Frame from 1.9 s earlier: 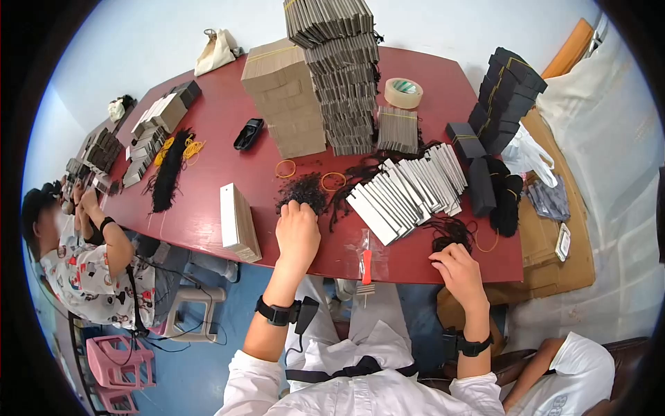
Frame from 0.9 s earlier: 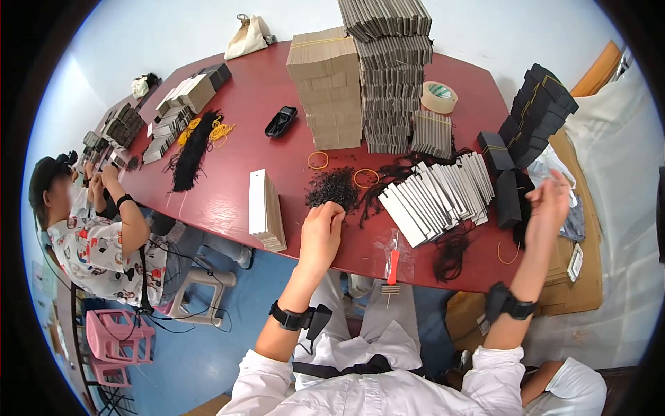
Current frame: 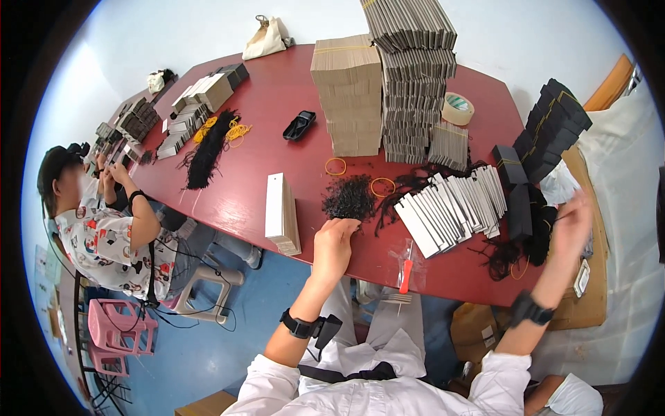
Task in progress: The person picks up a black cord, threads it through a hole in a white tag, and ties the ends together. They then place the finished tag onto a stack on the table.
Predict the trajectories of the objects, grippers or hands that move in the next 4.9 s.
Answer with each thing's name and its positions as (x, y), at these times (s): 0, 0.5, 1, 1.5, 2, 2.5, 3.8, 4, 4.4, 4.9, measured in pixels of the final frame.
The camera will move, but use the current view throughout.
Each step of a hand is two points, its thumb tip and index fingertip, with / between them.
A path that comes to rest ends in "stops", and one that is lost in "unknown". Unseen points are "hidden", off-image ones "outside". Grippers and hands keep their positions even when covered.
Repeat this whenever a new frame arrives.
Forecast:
black cord: (542, 231) (468, 266) (450, 276) (447, 282) (450, 280) (399, 280) (408, 299) (411, 301) (425, 332) (406, 312)
small black safety pin: hidden (378, 238) (388, 264) (392, 272) (393, 273) hidden hidden hidden hidden hidden
left hand: (351, 226)/(355, 221) (373, 240)/(372, 233) (383, 267)/(380, 263) (386, 275)/(383, 271) (388, 274)/(387, 273) (376, 277)/(374, 277) (399, 303)/(401, 304) (396, 305)/(397, 306) (404, 316)/(406, 311) (406, 313)/(409, 310)
right hand: (582, 196)/(584, 187) (420, 258)/(418, 237) (404, 279)/(401, 258) (400, 279)/(399, 267) (404, 278)/(404, 271) (421, 281)/(421, 274) (414, 296)/(410, 291) (422, 300)/(418, 295) (432, 327)/(434, 322) (406, 318)/(412, 308)

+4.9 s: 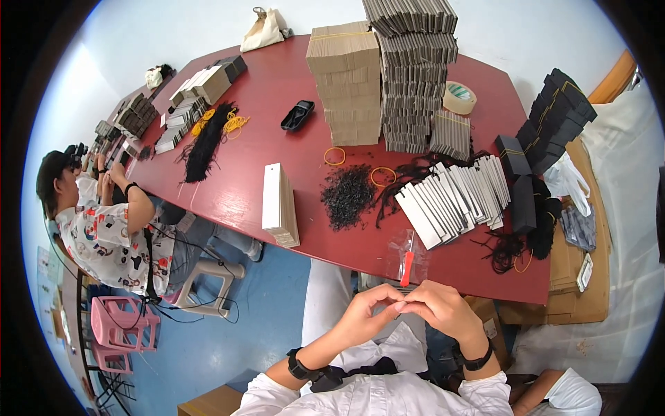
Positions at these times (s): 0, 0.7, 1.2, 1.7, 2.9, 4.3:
black cord: (402, 305) (407, 315) (408, 323) (406, 309) (402, 319) (393, 292)
left hand: (402, 306)/(405, 303) (403, 312)/(407, 315) (407, 318)/(409, 322) (401, 298)/(398, 298) (399, 320)/(403, 320) (396, 295)/(394, 291)
right hand: (402, 311)/(408, 300) (410, 312)/(412, 306) (411, 318)/(412, 313) (413, 311)/(418, 304) (405, 319)/(411, 312) (408, 301)/(413, 293)

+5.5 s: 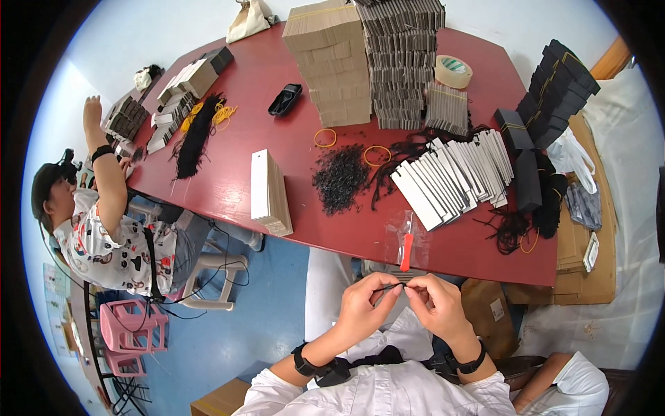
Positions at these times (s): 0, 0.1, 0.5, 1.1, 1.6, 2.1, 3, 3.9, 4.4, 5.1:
left hand: (398, 290)/(394, 283) (398, 291)/(393, 283) (398, 292)/(395, 283) (399, 294)/(395, 286) (395, 291)/(393, 285) (397, 291)/(394, 286) (398, 294)/(398, 290) (399, 296)/(396, 288) (400, 298)/(400, 293) (400, 295)/(404, 296)

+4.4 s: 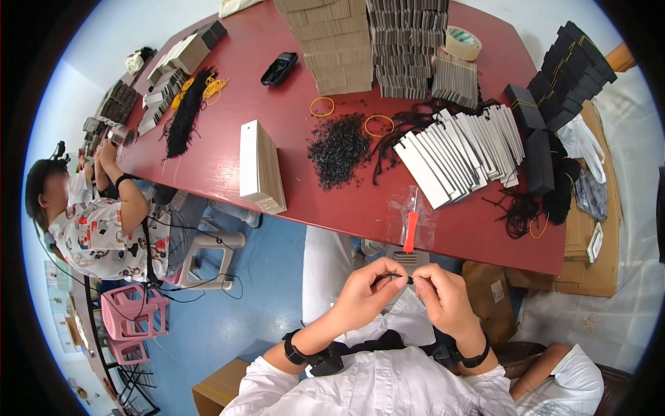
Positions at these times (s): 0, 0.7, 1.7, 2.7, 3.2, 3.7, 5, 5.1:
black cord: (403, 277) (403, 278) (408, 279) (408, 280) (408, 277) (420, 252) (430, 254) (429, 254)
left hand: (402, 282)/(403, 277) (403, 280)/(407, 280) (403, 281)/(408, 280) (397, 279)/(398, 280) (392, 274)/(394, 279) (407, 247)/(404, 247) (420, 253)/(415, 249) (420, 252)/(416, 250)
right hand: (417, 282)/(418, 280) (418, 283)/(420, 278) (422, 283)/(423, 276) (424, 284)/(426, 281) (423, 283)/(425, 281) (432, 262)/(431, 262) (441, 262)/(442, 256) (439, 263)/(440, 257)

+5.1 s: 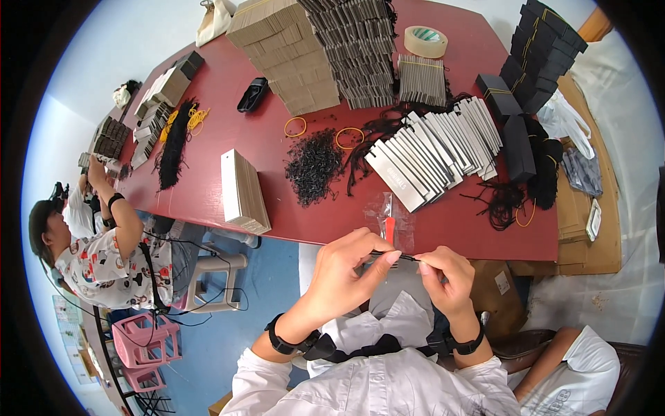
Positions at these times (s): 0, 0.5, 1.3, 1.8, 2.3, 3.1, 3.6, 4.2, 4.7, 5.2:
black cord: (405, 257) (402, 261) (392, 263) (389, 254) (399, 259) (378, 258) (398, 243) (403, 235) (397, 228) (394, 230)
left hand: (395, 256)/(391, 255) (399, 263)/(398, 260) (389, 261)/(388, 261) (371, 249)/(370, 251) (391, 258)/(392, 256) (356, 228)/(358, 232) (389, 232)/(390, 229) (394, 234)/(397, 229) (389, 232)/(392, 225) (390, 234)/(390, 225)
right hand: (419, 264)/(418, 259) (403, 272)/(408, 256) (399, 271)/(404, 260) (416, 262)/(415, 251) (401, 268)/(405, 249) (406, 268)/(408, 243) (408, 245)/(414, 236) (403, 237)/(411, 229) (404, 234)/(406, 224) (410, 235)/(407, 225)

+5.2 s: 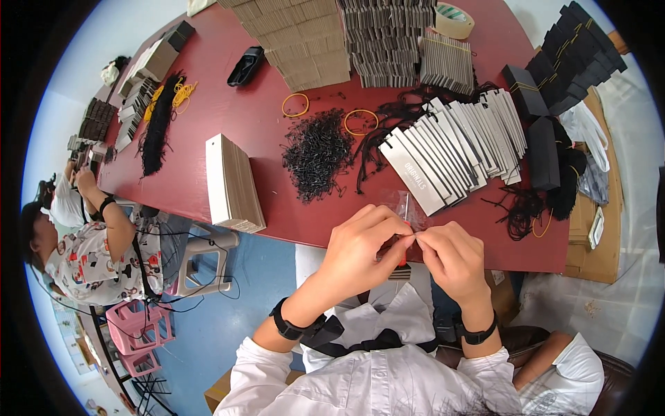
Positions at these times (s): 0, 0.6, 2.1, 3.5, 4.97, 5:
black cord: (409, 238) (410, 238) (414, 229) (418, 225) (411, 248) (411, 248)
left hand: (404, 242)/(407, 232) (403, 237)/(405, 234) (400, 228)/(403, 223) (408, 233)/(410, 224) (397, 250)/(406, 247) (397, 250)/(406, 247)

